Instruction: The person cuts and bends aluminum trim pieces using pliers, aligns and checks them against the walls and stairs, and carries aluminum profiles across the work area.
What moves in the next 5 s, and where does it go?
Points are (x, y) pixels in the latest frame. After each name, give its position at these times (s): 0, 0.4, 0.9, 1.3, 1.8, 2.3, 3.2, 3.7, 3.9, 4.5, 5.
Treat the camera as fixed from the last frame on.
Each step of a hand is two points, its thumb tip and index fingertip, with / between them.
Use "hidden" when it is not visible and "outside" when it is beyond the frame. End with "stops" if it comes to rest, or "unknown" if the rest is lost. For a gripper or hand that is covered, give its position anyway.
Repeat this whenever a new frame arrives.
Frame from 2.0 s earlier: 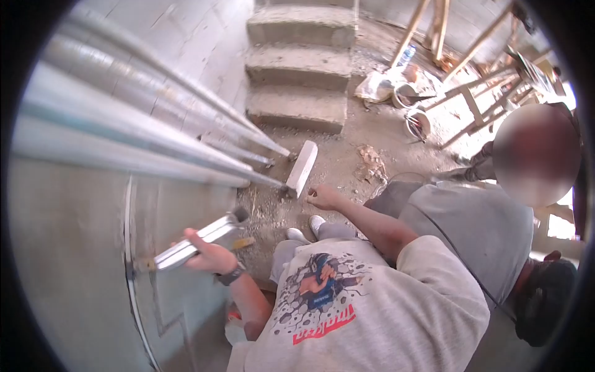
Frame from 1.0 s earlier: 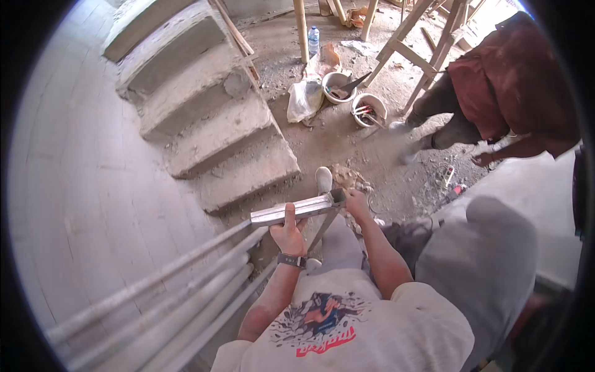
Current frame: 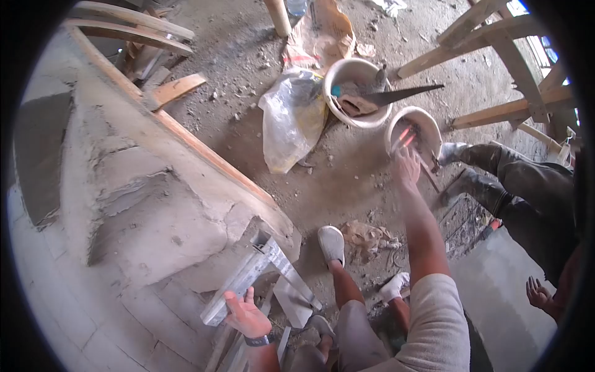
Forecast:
L-shaped aluminum profile: (253, 266) (245, 332) outside hidden outside outside outside outside outside outside outside
orange-handled pincer pliers: (407, 137) (419, 170) outside outside outside outside outside outside outside outside outside
left hand: (226, 295)/(226, 285) (226, 362)/(222, 345) outside unknown
right hand: (396, 159)/(398, 151) (429, 201)/(436, 194) outside outside outside outside outside outside outside outside outside

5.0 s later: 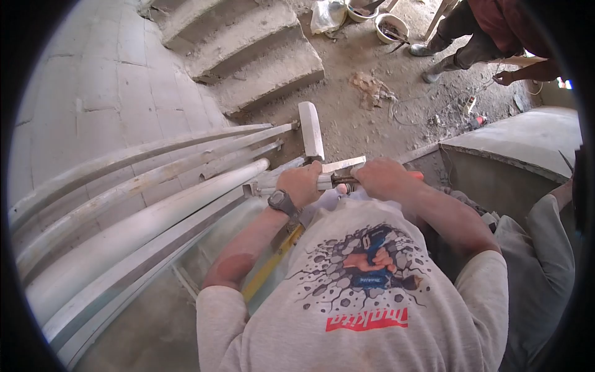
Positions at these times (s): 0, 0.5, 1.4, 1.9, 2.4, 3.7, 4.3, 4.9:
L-shaped aluminum profile: (302, 179) (334, 138) (484, 64) (504, 55) (519, 54) (513, 44) (515, 45) (526, 58)
orange-handled pincer pliers: (370, 178) (402, 155) (503, 106) (494, 74) (503, 70) (489, 49) (488, 47) (507, 79)
left hand: (323, 184)/(315, 174) (341, 147)/(330, 129) (490, 72)/(488, 60) (506, 60)/(504, 52) (511, 57)/(511, 50) (508, 48)/(505, 43) (509, 51)/(508, 47) (530, 93)/(531, 93)
right hand: (361, 186)/(364, 179) (401, 162)/(395, 151) (504, 96)/(496, 99) (491, 67)/(487, 69) (502, 65)/(498, 66) (495, 47)/(485, 45) (494, 46)/(485, 43) (505, 70)/(502, 71)

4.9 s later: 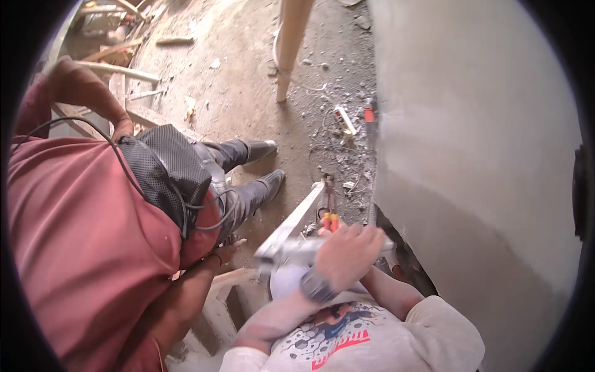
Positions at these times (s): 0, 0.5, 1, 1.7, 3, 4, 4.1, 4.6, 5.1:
L-shaped aluminum profile: (288, 234) (440, 186) (442, 228) (442, 228) (442, 228) (442, 228) (442, 228) (431, 222) (432, 273)
orange-handled pincer pliers: (330, 209) (416, 230) (416, 235) (408, 245) (350, 276) (505, 229) (505, 225) (488, 224) (461, 286)
left hand: (372, 252)/(375, 239) (435, 266)/(451, 258) (434, 298)/(452, 286) (358, 264)/(355, 243) (343, 298)/(335, 263) (347, 265)/(340, 242) (344, 264)/(336, 242) (368, 266)/(361, 242) (422, 261)/(441, 229)
right hand: (313, 232)/(315, 218) (400, 239)/(407, 228) (402, 260)/(414, 256) (389, 257)/(400, 251) (345, 275)/(349, 272) (522, 213)/(518, 218) (523, 210)/(518, 215) (508, 207)/(502, 211) (477, 278)/(476, 276)

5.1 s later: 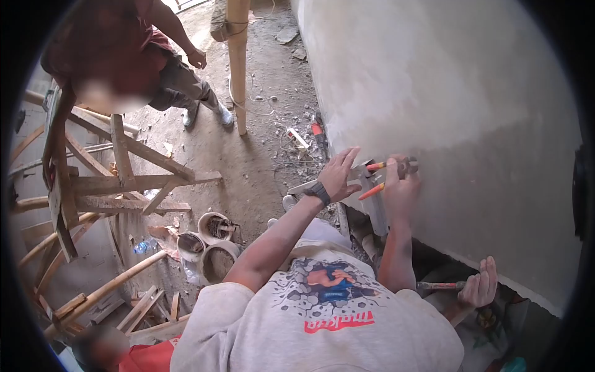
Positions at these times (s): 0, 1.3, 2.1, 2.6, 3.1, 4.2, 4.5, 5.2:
L-shaped aluminum profile: (364, 182) (307, 277) (347, 341) (332, 360) (335, 368) (342, 370) outside outside
orange-handled pincer pliers: (386, 174) (333, 290) (361, 334) (364, 360) (338, 360) (349, 363) (348, 362) (332, 371)
left hand: (360, 185)/(358, 152) (296, 293)/(283, 286) (351, 347)/(343, 328) (319, 363)/(331, 348) (316, 367)/(331, 358) (327, 368)/(342, 360) outside/(339, 360) outside
right hand: (394, 162)/(393, 162) (350, 267)/(338, 267) (352, 332)/(353, 327) (356, 361)/(355, 358) (347, 362)/(348, 359) (356, 364)/(356, 363) (346, 367)/(348, 362) outside

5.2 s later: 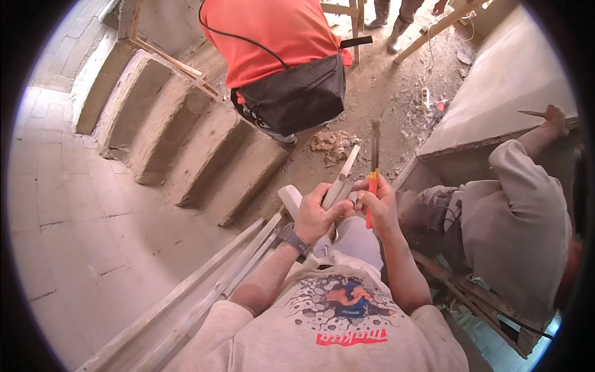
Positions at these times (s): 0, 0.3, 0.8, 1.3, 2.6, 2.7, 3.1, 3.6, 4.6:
L-shaped aluminum profile: (337, 188) (323, 198) (306, 203) (294, 202) (112, 180) (97, 177) (89, 136) (94, 98) (89, 109)
orange-handled pincer pliers: (374, 171) (363, 198) (357, 201) (373, 157) (156, 156) (147, 153) (232, 131) (216, 118) (207, 83)
left hand: (351, 206)/(339, 193) (334, 230)/(323, 211) (313, 228)/(292, 213) (244, 266)/(228, 255) (102, 185)/(103, 159) (99, 166)/(103, 156) (78, 120)/(77, 129) (93, 84)/(87, 94) (85, 97)/(84, 105)
right hand: (360, 194)/(361, 183) (355, 216)/(350, 208) (351, 194)/(347, 207) (380, 145)/(365, 153) (161, 191)/(159, 169) (151, 177)/(156, 157) (231, 142)/(243, 138) (219, 129)/(225, 124) (211, 87)/(218, 84)

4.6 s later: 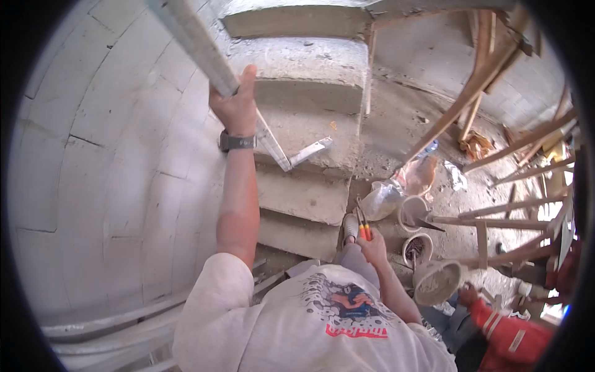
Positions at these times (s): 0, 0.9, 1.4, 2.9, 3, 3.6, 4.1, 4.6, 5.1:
L-shaped aluminum profile: (238, 100) (247, 103) (265, 87) (281, 77) (278, 78) (279, 79) (263, 84) (234, 97) (258, 156)
orange-handled pincer pliers: (363, 223) (337, 149) (345, 136) (346, 141) (344, 138) (347, 142) (349, 145) (358, 152) (362, 153)
left hand: (252, 67)/(239, 76) (256, 82)/(251, 88) (276, 69)/(270, 74) (296, 62)/(284, 67) (294, 65)/(282, 71) (294, 63)/(281, 69) (276, 62)/(263, 69) (242, 66)/(223, 80) (220, 123)/(212, 143)
right hand: (359, 240)/(366, 238) (343, 159)/(345, 145) (348, 143)/(351, 144) (351, 146)/(355, 152) (349, 141)/(352, 146) (353, 147)/(357, 152) (354, 148)/(357, 154) (361, 157)/(365, 162) (368, 158)/(371, 165)

